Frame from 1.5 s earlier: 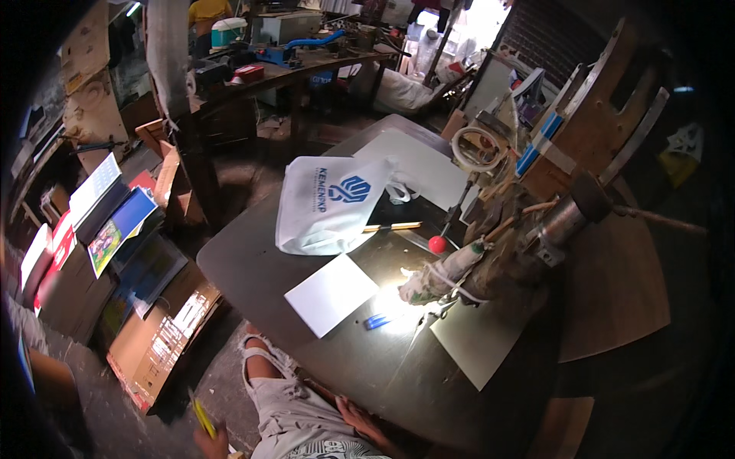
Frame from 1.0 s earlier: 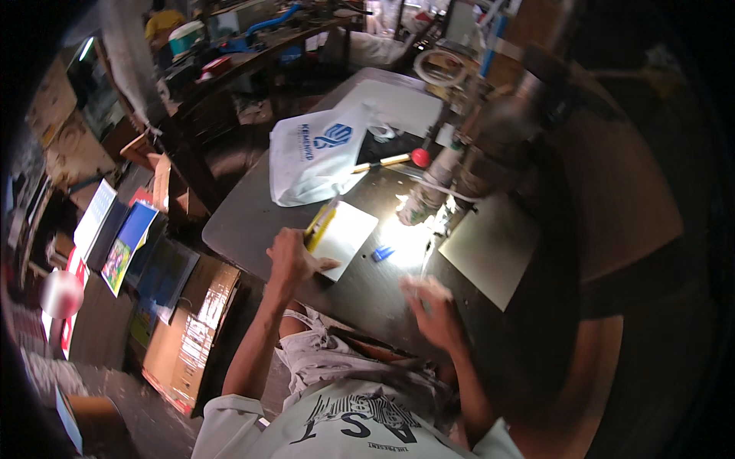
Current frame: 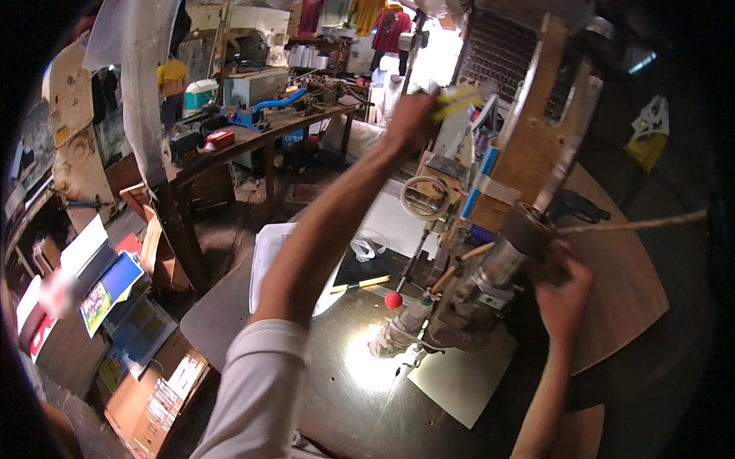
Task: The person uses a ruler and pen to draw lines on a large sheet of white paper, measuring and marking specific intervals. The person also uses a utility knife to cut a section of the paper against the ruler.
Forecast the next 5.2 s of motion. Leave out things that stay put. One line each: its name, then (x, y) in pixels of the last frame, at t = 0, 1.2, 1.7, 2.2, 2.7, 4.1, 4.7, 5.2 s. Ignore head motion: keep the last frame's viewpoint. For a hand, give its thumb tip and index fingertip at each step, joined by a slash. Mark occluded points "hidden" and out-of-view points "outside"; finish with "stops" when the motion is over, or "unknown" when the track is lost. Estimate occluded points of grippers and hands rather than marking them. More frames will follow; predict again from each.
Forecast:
yellow utility knife: (457, 104) (339, 273) (281, 285) (228, 279) (220, 285) (484, 416) (497, 415) (511, 413)
large white paper sheet: (396, 224) (396, 224) (396, 224) (396, 224) (425, 352) (380, 385) (356, 388) (361, 391)
white tote bag with blue logo: (276, 262) (298, 271) (285, 266) (271, 265) stops
small white paper pad: (454, 132) (443, 162) stops
grey-beige card sheet: (465, 376) (505, 370) (516, 359) (497, 370) stops
left hand: (435, 116)/(438, 105) (328, 287)/(326, 267) (281, 296)/(277, 287) (246, 291)/(237, 285) (242, 285)/(239, 292) (369, 450)/(374, 421) (365, 386)/(364, 356) (462, 180)/(478, 173)
right hand: (527, 262)/(539, 237) (499, 394)/(509, 374) (468, 319)/(471, 301) (517, 362)/(510, 347) (511, 419)/(497, 409) (494, 412)/(494, 405) (508, 385)/(513, 378) (489, 401)/(490, 397)

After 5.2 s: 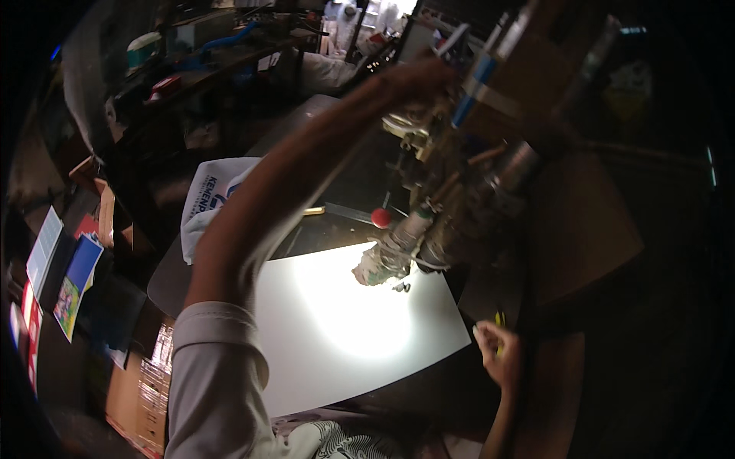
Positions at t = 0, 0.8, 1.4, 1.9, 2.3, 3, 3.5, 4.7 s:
large white paper sheet: (350, 327) (350, 327) (306, 316) (343, 321) (351, 318) (361, 309) stops
long dark metal ruler: hidden hidden hidden hidden (435, 283) (354, 321) (358, 317) (320, 342)
orange and white pen: hidden (306, 329) (283, 327) (317, 325) (345, 326) (455, 356) (438, 378) (391, 404)
left hand: (439, 102)/(455, 98) (277, 336)/(284, 328) (250, 340)/(249, 326) (293, 335)/(294, 331) (337, 332)/(340, 327) (351, 400)/(351, 391) (341, 376)/(278, 324) (345, 364)/(297, 324)
right hand: (477, 328)/(476, 323) (437, 238)/(443, 229) (475, 242)/(478, 230) (472, 216)/(476, 203) (471, 338)/(479, 330) (438, 367)/(425, 360) (423, 377)/(431, 364) (389, 394)/(389, 372)

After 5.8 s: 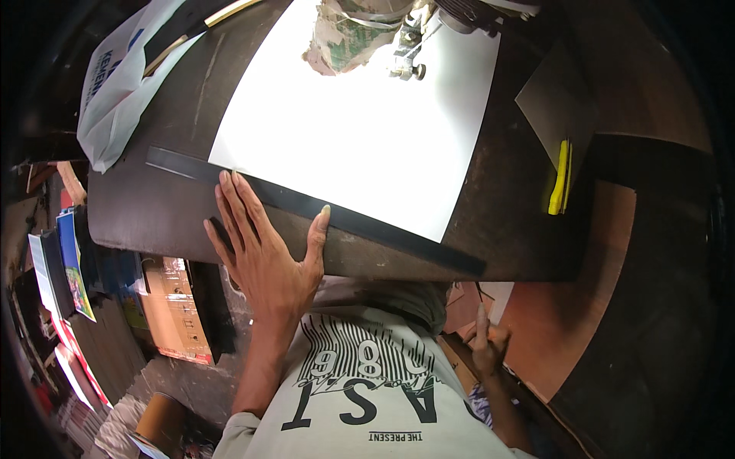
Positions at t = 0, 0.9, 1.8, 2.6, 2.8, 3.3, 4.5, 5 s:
long dark metal ruler: (312, 208) (319, 204) (299, 196) (305, 194) (309, 194) (286, 179) (312, 203) (319, 234)
orange and white pen: hidden (489, 316) (453, 281) (464, 274) (529, 192) (256, 126) (504, 238) (442, 273)
left hand: (321, 218)/(235, 179) (321, 213)/(235, 175) (322, 213)/(234, 176) (342, 220)/(239, 172) (341, 219)/(234, 173) (359, 219)/(247, 178) (330, 224)/(231, 182) (354, 285)/(311, 249)
right hand: (464, 325)/(466, 335) (454, 273)/(467, 249) (442, 255)/(448, 238) (450, 252)/(454, 235) (477, 208)/(464, 207) (231, 149)/(226, 140) (472, 248)/(463, 237) (447, 280)/(456, 259)

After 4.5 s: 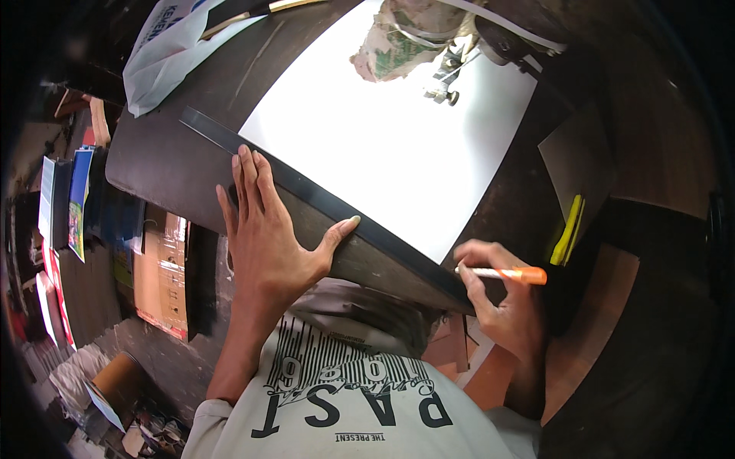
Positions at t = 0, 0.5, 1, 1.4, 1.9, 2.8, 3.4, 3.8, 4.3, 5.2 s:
large white paper sheet: (390, 132) (390, 132) (392, 146) (319, 122) (318, 159) (343, 144) stops
long dark metal ruler: (325, 203) (325, 232) (360, 156) (365, 156) (340, 160) (351, 178) (322, 215) (321, 216) (297, 223) (309, 221)
orange and white pen: (503, 273) (435, 299) (484, 295) (476, 283) (486, 295) (506, 287) (483, 304) (480, 306) (459, 313) (463, 320)
left hand: (337, 224)/(256, 158) (347, 284)/(315, 236) (411, 207)/(391, 154) (259, 198)/(242, 129) (283, 240)/(261, 182) (270, 241)/(225, 206) (302, 218)/(222, 179) (302, 219)/(225, 181) (279, 219)/(206, 180) (286, 218)/(212, 177)
right hand: (470, 278)/(463, 264) (438, 308)/(451, 287) (460, 289)/(491, 261) (456, 275)/(480, 250) (451, 279)/(468, 246) (471, 267)/(479, 237) (453, 285)/(460, 257) (454, 285)/(460, 258) (441, 290)/(447, 260) (444, 286)/(449, 262)

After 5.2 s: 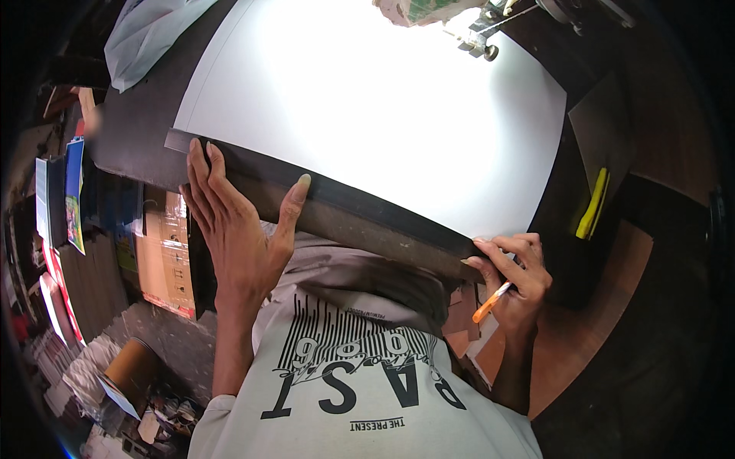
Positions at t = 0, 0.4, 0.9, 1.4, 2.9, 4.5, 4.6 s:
long dark metal ruler: (327, 192) (339, 188) (348, 181) (330, 190) (300, 176) (360, 212) (361, 213)
orange and white pen: (493, 301) (506, 297) (512, 294) (498, 296) (236, 116) (568, 276) (556, 278)
left hand: (300, 188)/(211, 146) (321, 190)/(223, 147) (325, 191)/(225, 146) (317, 200)/(214, 146) (353, 199)/(232, 150) (300, 202)/(205, 154) (301, 204)/(206, 154)
right hand: (472, 262)/(480, 238) (485, 260)/(492, 241) (484, 261)/(492, 241) (472, 261)/(482, 238) (198, 153)/(188, 147) (547, 274)/(538, 257) (554, 272)/(543, 252)

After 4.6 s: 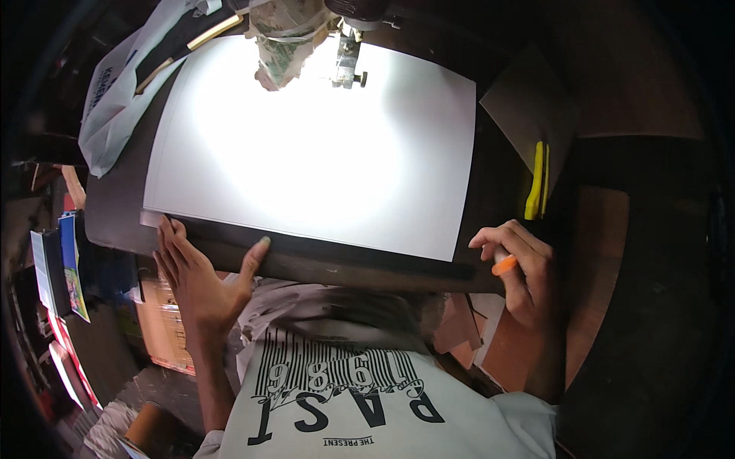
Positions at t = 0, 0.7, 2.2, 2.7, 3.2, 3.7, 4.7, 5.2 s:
long dark metal ruler: (303, 247) (303, 249) (302, 257) (285, 250) (286, 249) (285, 253) (303, 250) (291, 246)
orange and white pen: (503, 263) (485, 303) (481, 312) (449, 241) (424, 216) (425, 226) (436, 283) (594, 284)
white tote bag with blue logo: (121, 94) (121, 94) (121, 94) (121, 94) (121, 94) (121, 94) (129, 74) (133, 67)
left hand: (251, 249)/(168, 219) (280, 253)/(183, 224) unknown
right hand: (501, 257)/(480, 241) (460, 285)/(466, 260) (457, 285)/(464, 260) (471, 225)/(409, 236) (384, 234)/(390, 223) (379, 239)/(385, 231) (432, 284)/(439, 265) (566, 282)/(572, 272)

